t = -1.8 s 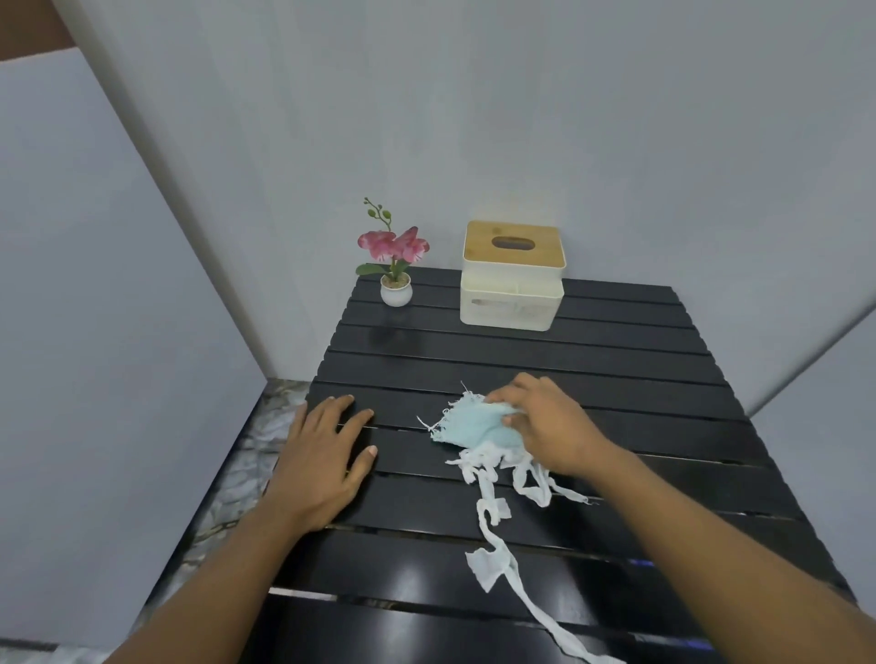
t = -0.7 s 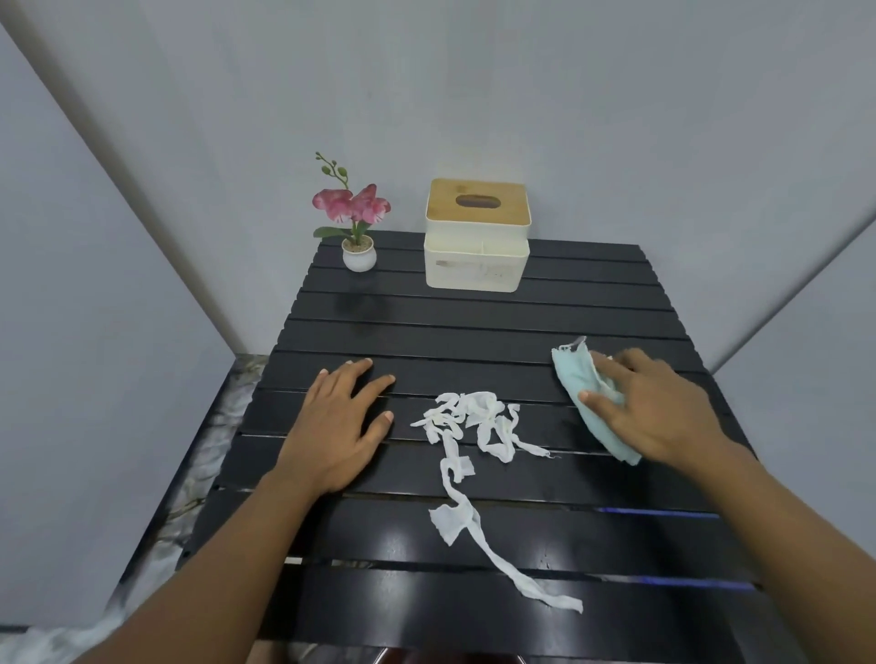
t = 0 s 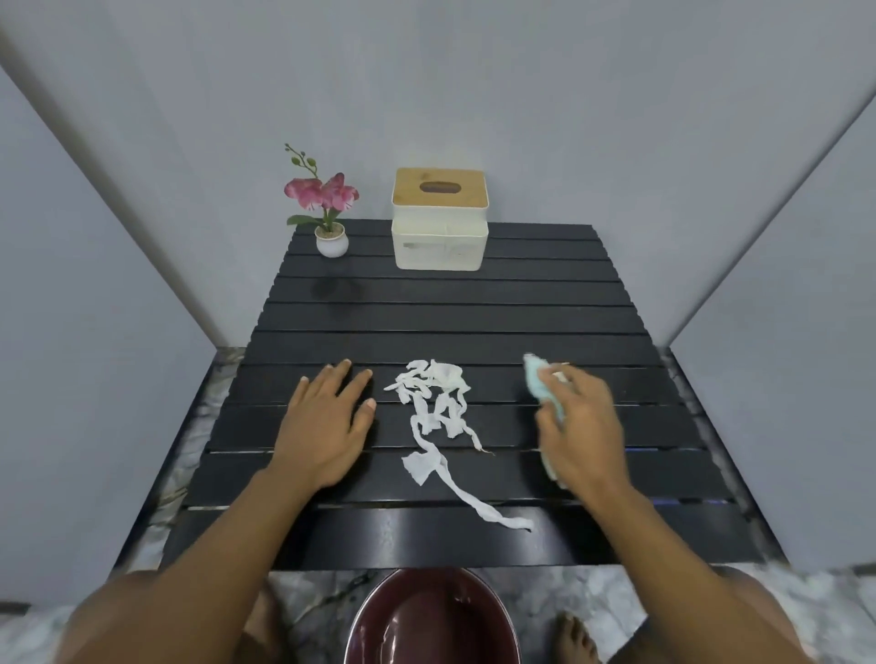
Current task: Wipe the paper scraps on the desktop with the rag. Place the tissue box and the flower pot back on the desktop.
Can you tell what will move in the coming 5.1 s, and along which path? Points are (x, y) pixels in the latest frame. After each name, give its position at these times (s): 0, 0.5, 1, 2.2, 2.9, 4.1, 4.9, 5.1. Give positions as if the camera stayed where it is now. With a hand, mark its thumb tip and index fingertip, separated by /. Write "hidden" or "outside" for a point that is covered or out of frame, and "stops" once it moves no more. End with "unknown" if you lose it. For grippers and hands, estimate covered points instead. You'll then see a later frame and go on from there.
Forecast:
light blue rag: (545, 397) (473, 429) (515, 359) (420, 455) (464, 413) (443, 454) (486, 438) (520, 436)
white paper scraps: (435, 404) (433, 410) (429, 411) (433, 540) outside outside outside hidden
left hand: (368, 399)/(366, 368) (390, 442)/(384, 402) (378, 443)/(384, 400) (347, 444)/(352, 405) (347, 442)/(352, 403) (485, 542)/(504, 513) (466, 504)/(470, 481) (509, 432)/(506, 427)
right hand: (550, 410)/(545, 377) (477, 468)/(470, 429) (509, 348)/(511, 323) (455, 505)/(397, 480) (476, 467)/(455, 431) (541, 541)/(516, 502) (561, 454)/(550, 451) (625, 420)/(625, 394)

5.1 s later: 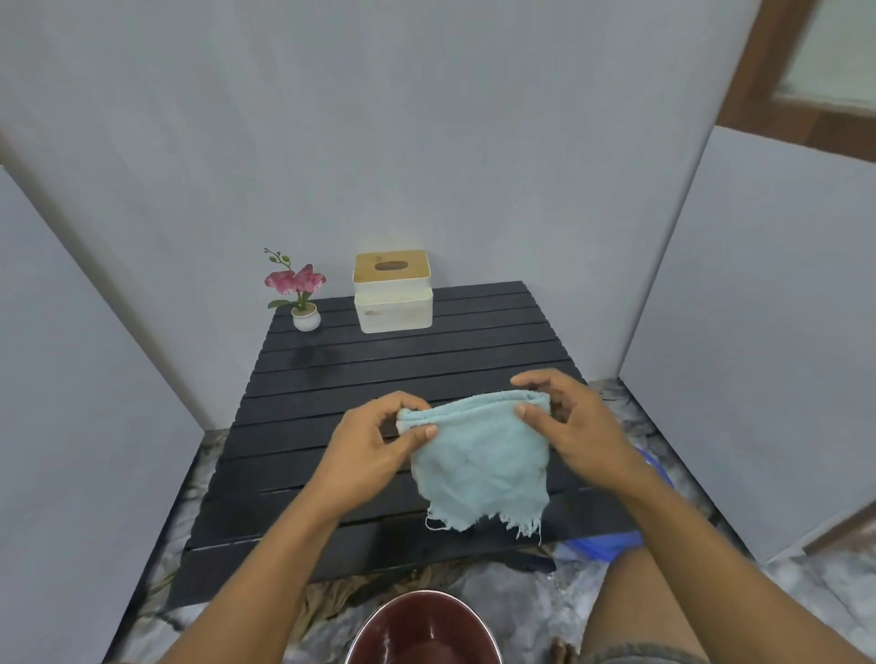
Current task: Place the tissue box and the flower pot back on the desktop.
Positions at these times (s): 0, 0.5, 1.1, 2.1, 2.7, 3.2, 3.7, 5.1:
light blue rag: (479, 459) (544, 491) (538, 493) (549, 487) (555, 481) stops
white tissue box with wooden lid: (393, 290) (393, 290) (393, 290) (393, 290) (393, 290) (393, 290) (394, 287) (497, 281)
left hand: (436, 425)/(434, 421) (515, 430)/(526, 421) (516, 436)/(509, 405) (540, 469)/(524, 422) (499, 431)/(481, 386) (370, 334)/(344, 291) (374, 324)/(353, 280) (473, 317)/(465, 277)
right hand: (517, 406)/(512, 386) (598, 424)/(593, 410) (590, 424)/(588, 397) (575, 461)/(567, 409) (570, 420)/(562, 376) (420, 324)/(442, 270) (408, 317)/(424, 272) (511, 307)/(541, 264)

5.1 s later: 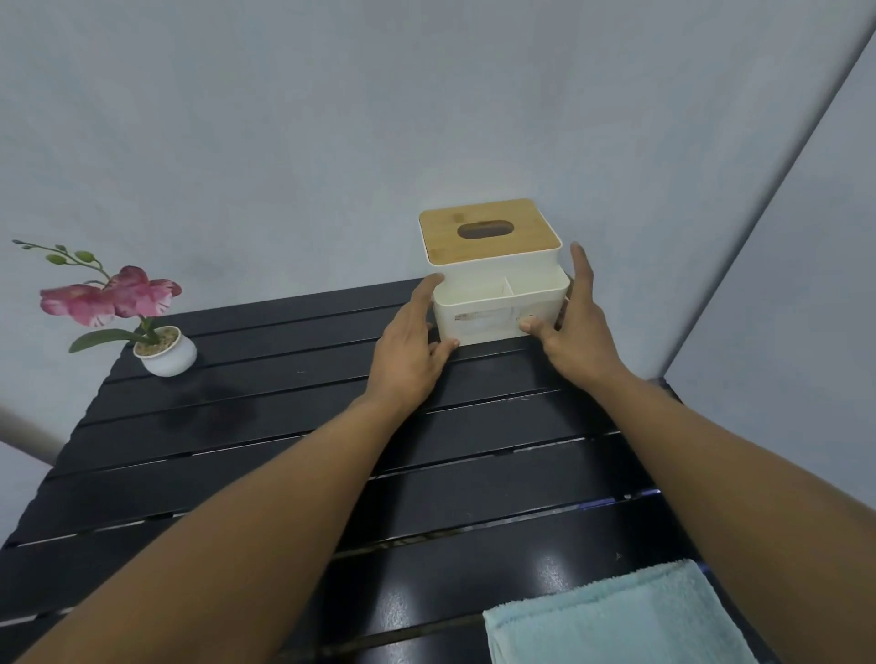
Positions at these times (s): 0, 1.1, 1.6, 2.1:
small white pot with pink orchid: (164, 346) (164, 346) (163, 349) (216, 340)
left hand: (454, 341)/(436, 273) (148, 458)/(147, 411) (136, 457)/(129, 410) (158, 445)/(147, 407)
right hand: (520, 321)/(574, 242) (217, 403)/(231, 347) (124, 370)/(172, 331) (191, 357)/(218, 330)

